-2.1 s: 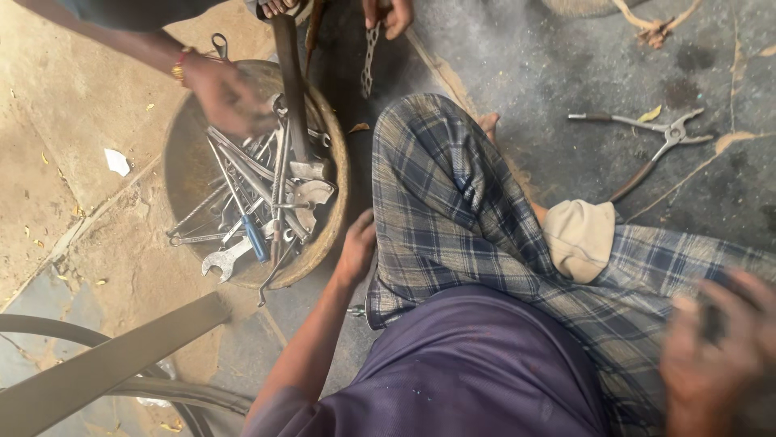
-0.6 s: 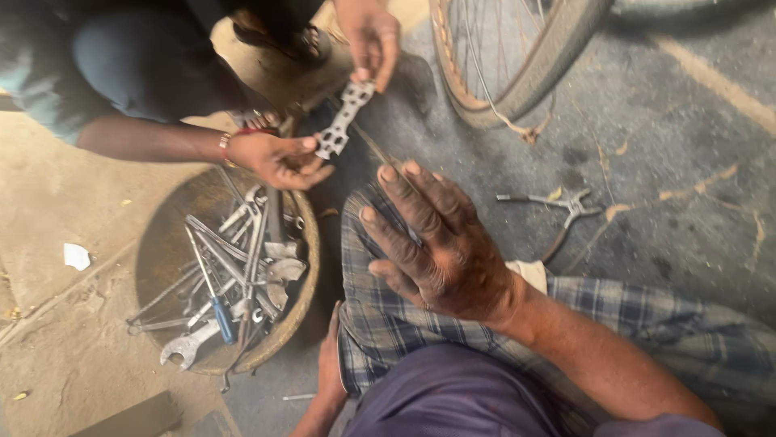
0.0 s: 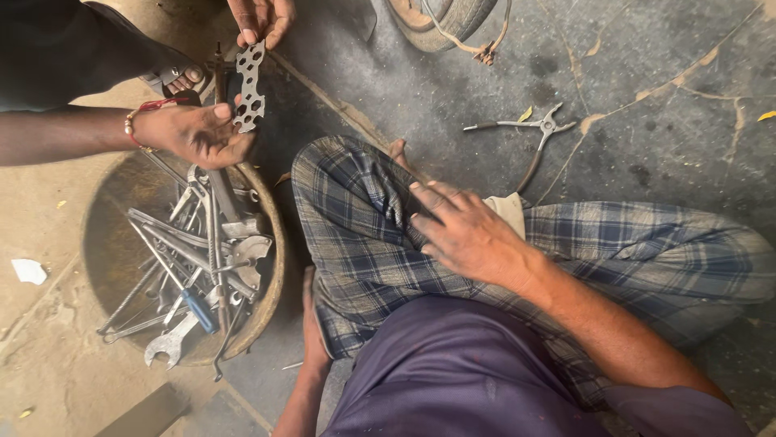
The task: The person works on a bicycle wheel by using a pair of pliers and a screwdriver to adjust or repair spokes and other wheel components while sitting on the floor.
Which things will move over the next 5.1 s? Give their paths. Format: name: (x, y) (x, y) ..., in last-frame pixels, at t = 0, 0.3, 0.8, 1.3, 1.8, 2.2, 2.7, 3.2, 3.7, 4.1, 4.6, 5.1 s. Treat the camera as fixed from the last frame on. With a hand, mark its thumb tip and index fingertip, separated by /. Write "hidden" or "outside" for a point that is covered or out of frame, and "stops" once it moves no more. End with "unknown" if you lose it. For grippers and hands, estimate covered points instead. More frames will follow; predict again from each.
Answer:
small flat metal spanner: hidden hidden hidden hidden hidden hidden hidden hidden (364, 303) (520, 170) (511, 123) (460, 89)
bent wire mudguard stay with rusty bolt: (485, 53) (485, 53) (485, 53) (485, 53) (485, 53) (485, 53) (485, 53) (485, 53) (485, 53) (485, 53) (485, 53) (507, 73)
left hand: (342, 300)/(328, 273) (343, 311)/(339, 289) (334, 299)/(330, 282) (352, 302)/(345, 281) (331, 313)/(330, 306) (335, 323)/(334, 312) (338, 322)/(335, 314) (312, 306)/(307, 298) (324, 264)/(342, 274) (490, 153)/(505, 169) (490, 118)/(508, 106) (441, 66)/(453, 65)
right hand: (425, 254)/(416, 219) (433, 244)/(428, 209) (439, 241)/(432, 206) (442, 244)/(435, 208) (452, 240)/(450, 207) (452, 242)/(449, 209) (456, 238)/(454, 205) (456, 236)/(456, 206) (439, 243)/(435, 207) (514, 174)/(506, 153) (495, 124)/(497, 116) (496, 50)/(488, 56)

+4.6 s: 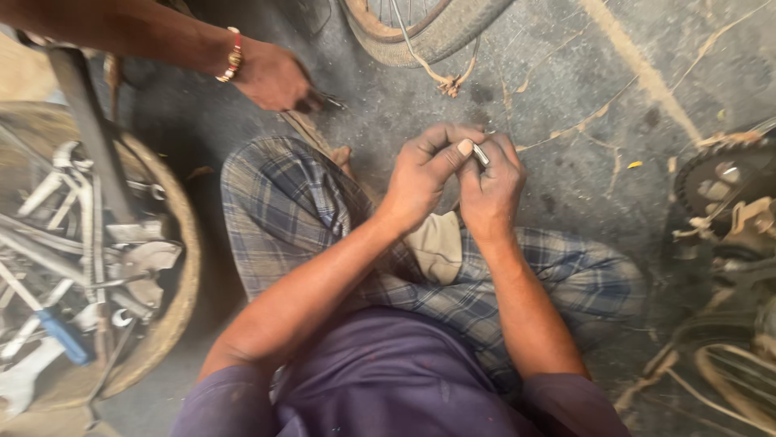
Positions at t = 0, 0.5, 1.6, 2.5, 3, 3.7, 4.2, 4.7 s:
small flat metal spanner: (479, 154) (447, 109) hidden (461, 93) (455, 107) (527, 108) (488, 62) (429, 59)
bent wire mudguard stay with rusty bolt: (450, 85) (470, 97) (469, 107) (487, 117) (490, 118) (480, 103) (460, 108) (460, 106)
left hand: (465, 144)/(478, 137) (435, 79)/(443, 82) (440, 81)/(444, 93) (451, 101)/(449, 87) (457, 112)/(453, 122) (464, 114)/(462, 96) (457, 122)/(467, 91) (449, 117)/(459, 93)
right hand: (465, 150)/(467, 143) (489, 87)/(476, 87) (493, 98)/(480, 97) (500, 109)/(496, 103) (488, 122)/(489, 113) (524, 101)/(525, 89) (471, 55)/(482, 26) (441, 24)/(441, 26)

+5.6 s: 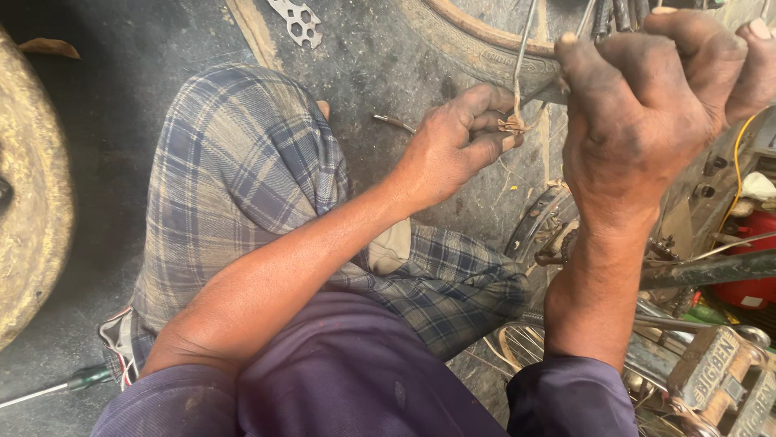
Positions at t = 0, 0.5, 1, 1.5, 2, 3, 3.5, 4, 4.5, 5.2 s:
small flat metal spanner: (543, 89) (546, 79) (537, 91) (535, 77) (525, 52) (531, 61) (532, 45) (481, 44) (471, 149) (503, 100)
bent wire mudguard stay with rusty bolt: (514, 125) (514, 124) (511, 125) (517, 123) (516, 127) (521, 129) (520, 131) (538, 130) (499, 124) (512, 123)
left hand: (507, 141)/(510, 103) (501, 143)/(511, 99) (509, 144)/(511, 99) (501, 141)/(517, 107) (504, 146)/(515, 113) (503, 102)/(514, 126) (518, 98)/(514, 125) (480, 97)/(469, 104) (475, 144)/(465, 129) (490, 88)/(498, 98)
right hand: (580, 79)/(564, 63) (592, 61)/(575, 47) (561, 59)/(536, 48) (586, 47)/(565, 31) (576, 15)/(565, 17) (559, 15)/outside (596, 28)/(576, 5) (541, 174)/(535, 161) (485, 131)/(480, 112) (539, 131)/(511, 117)

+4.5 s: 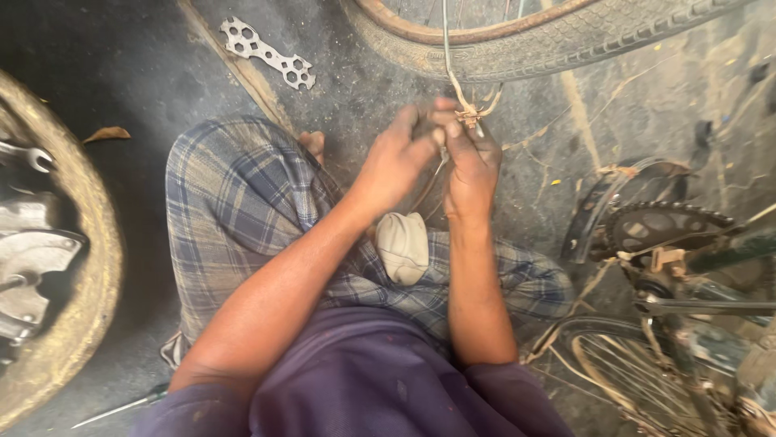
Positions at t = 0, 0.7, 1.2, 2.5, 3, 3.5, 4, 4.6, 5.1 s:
small flat metal spanner: (441, 146) (458, 93) (453, 90) (455, 91) (464, 91) hidden hidden hidden hidden
bent wire mudguard stay with rusty bolt: (469, 115) (470, 111) (469, 106) (467, 105) (470, 106) (464, 119) (463, 114) (414, 74) (440, 89)
left hand: (439, 141)/(435, 129) (441, 87)/(453, 93) (434, 81)/(445, 93) (438, 82)/(447, 95) (444, 102)/(455, 93) (452, 106)/(470, 97) (458, 107)/(452, 100) (424, 62)/(402, 64) (456, 79)/(413, 56)
right hand: (453, 126)/(448, 110) (494, 111)/(472, 106) (478, 121)/(474, 101) (468, 114)/(473, 95) (475, 113)/(477, 96) (451, 121)/(454, 115) (451, 111)/(457, 112) (415, 83)/(406, 85) (402, 77)/(397, 80)

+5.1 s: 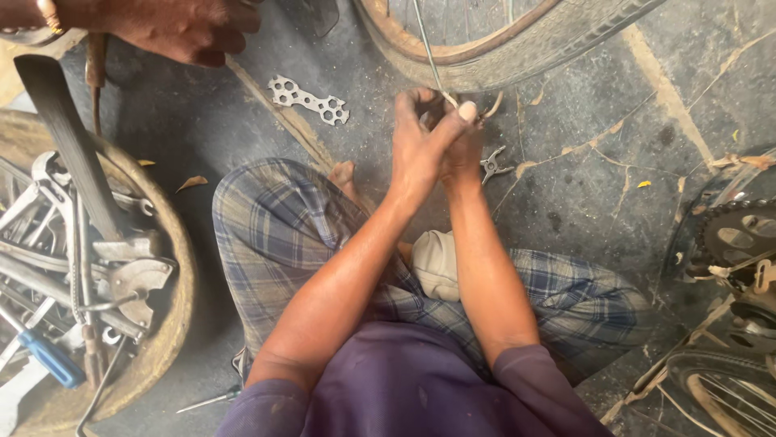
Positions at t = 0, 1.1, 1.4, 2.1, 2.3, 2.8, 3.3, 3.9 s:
left hand: (466, 112)/(429, 94) (457, 102)/(443, 104) (456, 104)/(448, 112) (455, 100)/(444, 120) (456, 100)/(447, 115) (456, 101)/(448, 114) (455, 100)/(445, 116) (457, 99)/(451, 106)
right hand: (434, 110)/(431, 113) (477, 97)/(453, 85) (473, 92)/(460, 76) (467, 104)/(458, 86) (464, 98)/(455, 85) (469, 92)/(471, 75) (473, 94)/(475, 69) (470, 101)/(464, 88)

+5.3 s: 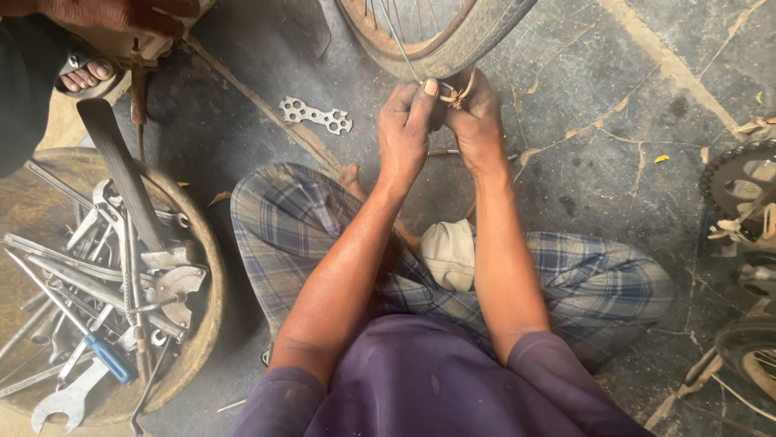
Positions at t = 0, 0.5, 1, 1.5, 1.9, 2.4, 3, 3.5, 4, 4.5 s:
small flat metal spanner: hidden (481, 108) (519, 108) (464, 169) (439, 197) (471, 209) (582, 411) hidden hidden hidden
bent wire mudguard stay with rusty bolt: (453, 97) (466, 98) (474, 103) (473, 107) (461, 78) (471, 94) hidden hidden hidden hidden
left hand: (430, 85)/(439, 98) (445, 83)/(400, 48) (463, 104)/(433, 46) (463, 105)/(432, 42) (434, 74)/(413, 56) (438, 88)/(418, 70) (554, 334)/(565, 321) (547, 423)/(560, 426) outside (554, 422)/(559, 411)
right hand: (431, 102)/(441, 71) (490, 85)/(493, 76) (556, 84)/(547, 69) (538, 19)/(535, 5) (432, 176)/(434, 166) (473, 186)/(466, 181) (584, 391)/(594, 377) (519, 425)/(521, 408) (559, 375)/(574, 371) (583, 383)/(562, 400)

